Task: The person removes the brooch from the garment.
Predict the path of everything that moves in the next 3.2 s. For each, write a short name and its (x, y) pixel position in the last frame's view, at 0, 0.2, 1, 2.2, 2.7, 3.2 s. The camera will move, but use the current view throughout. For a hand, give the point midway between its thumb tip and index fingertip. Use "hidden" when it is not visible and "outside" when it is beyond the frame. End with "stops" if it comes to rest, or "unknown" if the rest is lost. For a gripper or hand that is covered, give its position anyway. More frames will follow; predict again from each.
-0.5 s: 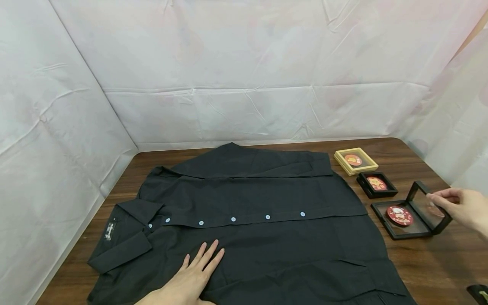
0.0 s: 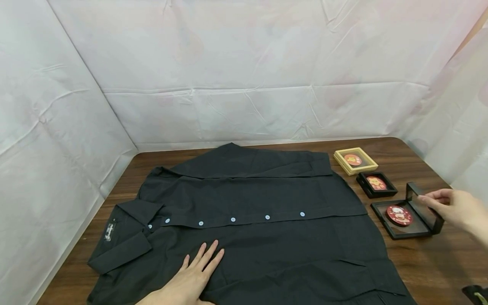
black hinged display case with red brooch: (408, 213) (406, 214) (403, 216) (397, 217) stops
right hand: (428, 199) (424, 201) (410, 206) (394, 212) (389, 216) (387, 218)

